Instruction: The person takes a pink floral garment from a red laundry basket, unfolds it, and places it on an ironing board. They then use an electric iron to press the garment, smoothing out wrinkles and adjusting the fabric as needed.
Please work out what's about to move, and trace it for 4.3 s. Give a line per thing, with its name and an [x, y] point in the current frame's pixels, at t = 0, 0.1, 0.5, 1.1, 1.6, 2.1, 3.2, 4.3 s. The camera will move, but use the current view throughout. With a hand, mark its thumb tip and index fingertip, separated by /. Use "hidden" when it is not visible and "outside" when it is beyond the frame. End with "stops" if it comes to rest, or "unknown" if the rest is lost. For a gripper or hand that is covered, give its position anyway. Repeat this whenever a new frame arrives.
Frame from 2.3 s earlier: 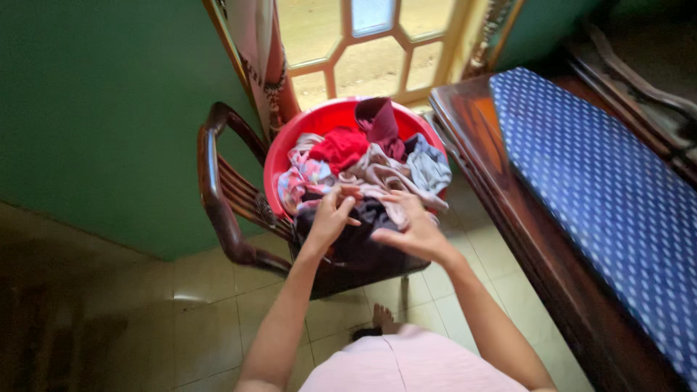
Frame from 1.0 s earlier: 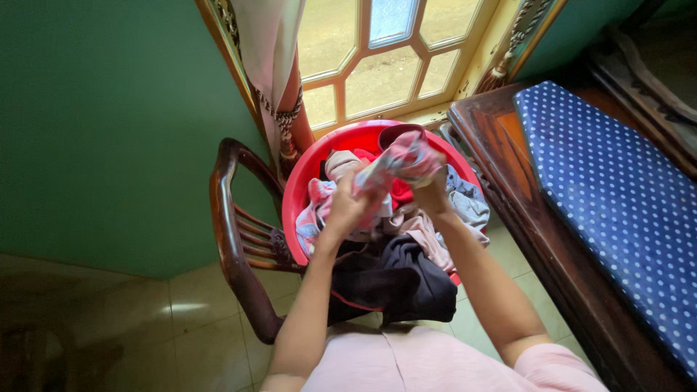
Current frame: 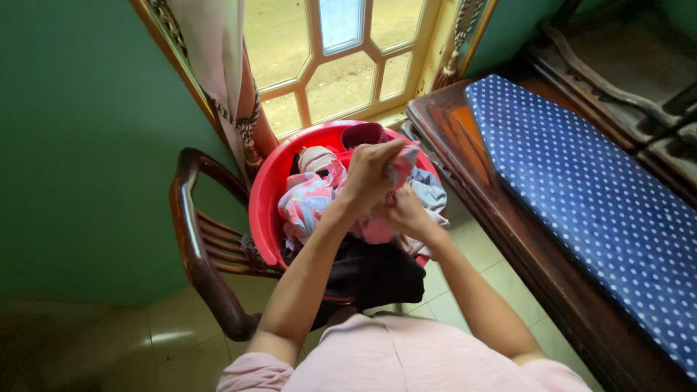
pink floral garment: [365, 196] [366, 195] [412, 184] [411, 188] [425, 200] [480, 208] [609, 331] outside
light grey garment: hidden hidden hidden hidden hidden [423, 253] outside hidden
small dark grey garment: hidden hidden [351, 227] [383, 184] [422, 179] [372, 172] [339, 171] [339, 171]
left hand: [394, 164]/[405, 145] [399, 165]/[406, 142] [377, 212]/[377, 179] [379, 158]/[388, 148] [401, 213]/[404, 172] [334, 174]/[335, 162] [540, 197]/[538, 209] [623, 261]/[645, 248]
right hand: [374, 204]/[380, 181] [382, 190]/[383, 184] [504, 138]/[489, 132] [463, 219]/[482, 158] [473, 164]/[479, 164] [618, 181]/[623, 178] outside outside

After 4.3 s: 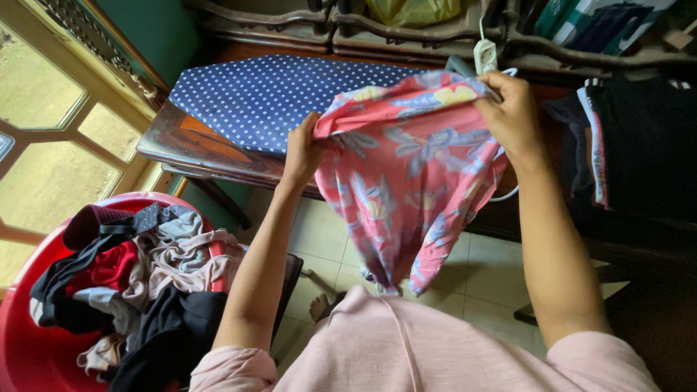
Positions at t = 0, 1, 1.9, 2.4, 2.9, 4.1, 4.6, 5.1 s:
pink floral garment: [405, 169] [411, 203] [352, 314] [346, 313] [362, 293] [305, 300] [311, 261] [347, 234]
light grey garment: hidden [379, 290] [383, 274] [373, 275] [378, 262] [120, 304] [127, 310] [127, 310]
left hand: [330, 144]/[327, 125] [365, 251]/[366, 241] [352, 294]/[340, 293] [354, 287]/[348, 280] [354, 284]/[356, 271] [297, 247]/[303, 236] [294, 204]/[302, 201] [353, 250]/[333, 217]
right hand: [474, 95]/[469, 89] [429, 219]/[426, 207] [380, 289]/[380, 279] [371, 282]/[367, 273] [389, 265]/[385, 255] [171, 247]/[155, 232] [332, 224]/[324, 214] [372, 173]/[363, 164]

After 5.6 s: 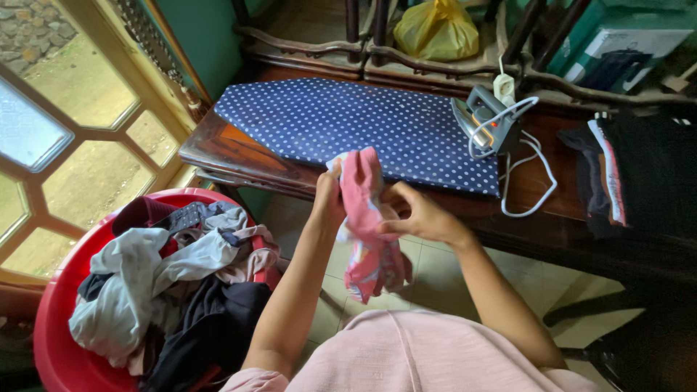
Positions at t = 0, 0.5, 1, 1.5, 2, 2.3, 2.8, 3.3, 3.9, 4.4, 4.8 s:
pink floral garment: [368, 223] [391, 222] [371, 224] [368, 222] [395, 207] [415, 202] [380, 228] [394, 215] [388, 238] [383, 232] [404, 213]
left hand: [338, 156]/[357, 156] [376, 203]/[379, 199] [348, 152]/[363, 158] [374, 140]/[389, 145] [376, 213]/[366, 195] [347, 186]/[353, 181] [363, 166]/[372, 165] [379, 222]/[370, 193] [392, 158]/[391, 173] [388, 196]/[379, 192] [321, 204]/[326, 198]
right hand: [382, 219]/[386, 201] [453, 156]/[456, 151] [404, 197]/[399, 183] [378, 224]/[388, 200] [430, 147]/[428, 137] [481, 122]/[490, 121] [401, 183]/[394, 174] [427, 147]/[419, 141] [398, 198]/[403, 194] [416, 175]/[409, 181] [484, 143]/[483, 146]

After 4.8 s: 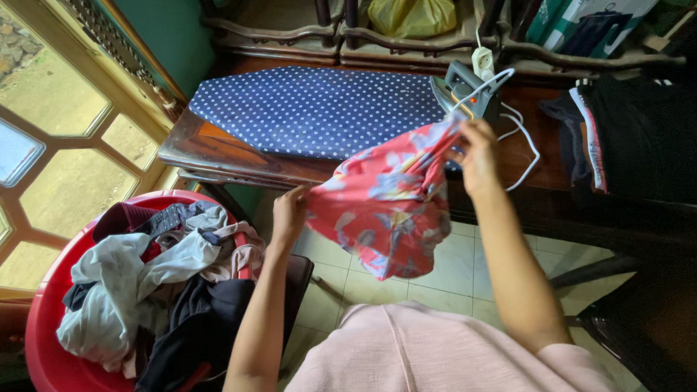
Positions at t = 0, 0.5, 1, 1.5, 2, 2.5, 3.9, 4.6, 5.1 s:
pink floral garment: [390, 201] [402, 203] [359, 237] [348, 223] [376, 225] [389, 204] [369, 219] [387, 201] [369, 201]
left hand: [307, 199]/[312, 192] [375, 180]/[375, 180] [353, 142]/[357, 159] [328, 133]/[334, 147] [384, 196]/[364, 184] [325, 223]/[328, 213] [354, 183]/[355, 175] [373, 214]/[364, 201] [291, 162]/[286, 159]
right hand: [465, 125]/[464, 127] [430, 124]/[428, 130] [370, 204]/[369, 192] [359, 206]/[355, 197] [387, 129]/[383, 144] [493, 91]/[484, 102] [422, 117]/[408, 121] [430, 93]/[416, 101] [491, 107]/[487, 109]

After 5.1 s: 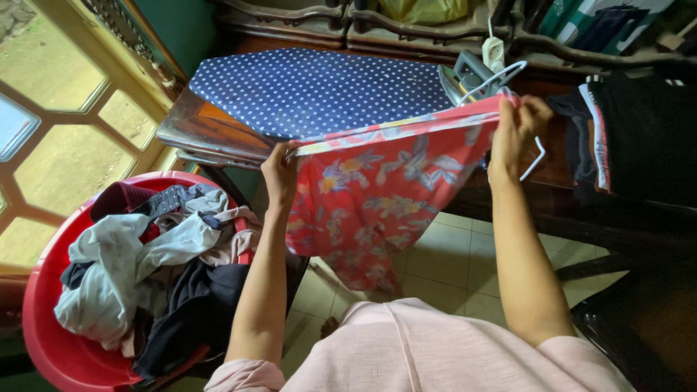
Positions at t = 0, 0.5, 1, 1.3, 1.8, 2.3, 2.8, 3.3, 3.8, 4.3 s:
pink floral garment: [376, 191] [364, 198] [371, 203] [368, 205] [365, 184] [366, 179] [367, 180] [372, 180] [365, 183] [370, 199]
left hand: [296, 149]/[292, 145] [289, 148]/[285, 151] [305, 132]/[303, 143] [328, 109]/[340, 116] [328, 72]/[329, 77] [341, 61]/[342, 69] [276, 77]/[282, 83] [280, 81]/[288, 87] [282, 110]/[282, 113] [256, 149]/[256, 143]
right hand: [508, 96]/[503, 98] [465, 145]/[477, 125] [454, 145]/[462, 137] [408, 167]/[396, 168] [391, 177]/[384, 169] [376, 189]/[381, 175] [419, 174]/[409, 168] [417, 174]/[430, 151] [464, 163]/[461, 158] [491, 171]/[475, 163]

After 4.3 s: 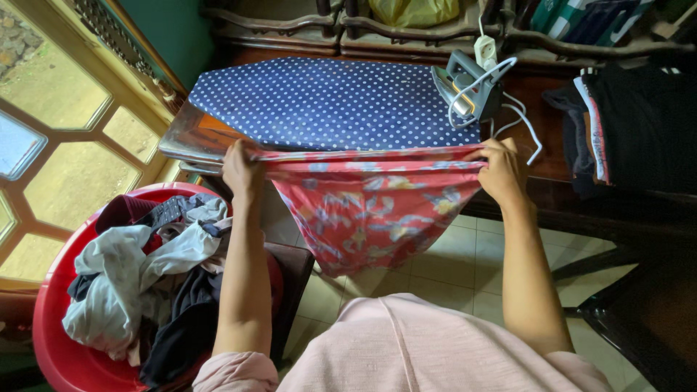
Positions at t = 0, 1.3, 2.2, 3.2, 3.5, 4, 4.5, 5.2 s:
pink floral garment: [365, 201] [378, 193] [391, 179] [344, 100] [351, 113] [360, 121] [340, 108] [355, 126]
left hand: [251, 155]/[251, 150] [260, 151]/[262, 133] [243, 133]/[234, 120] [255, 26]/[256, 19] [271, 66]/[268, 51] [243, 83]/[244, 76] [197, 46]/[197, 46] [279, 53]/[273, 52]
right hand: [485, 168]/[469, 161] [480, 158]/[465, 154] [490, 114]/[498, 115] [443, 8]/[445, 11] [434, 46]/[432, 36] [467, 73]/[463, 60] [456, 41]/[448, 38] [422, 56]/[432, 45]

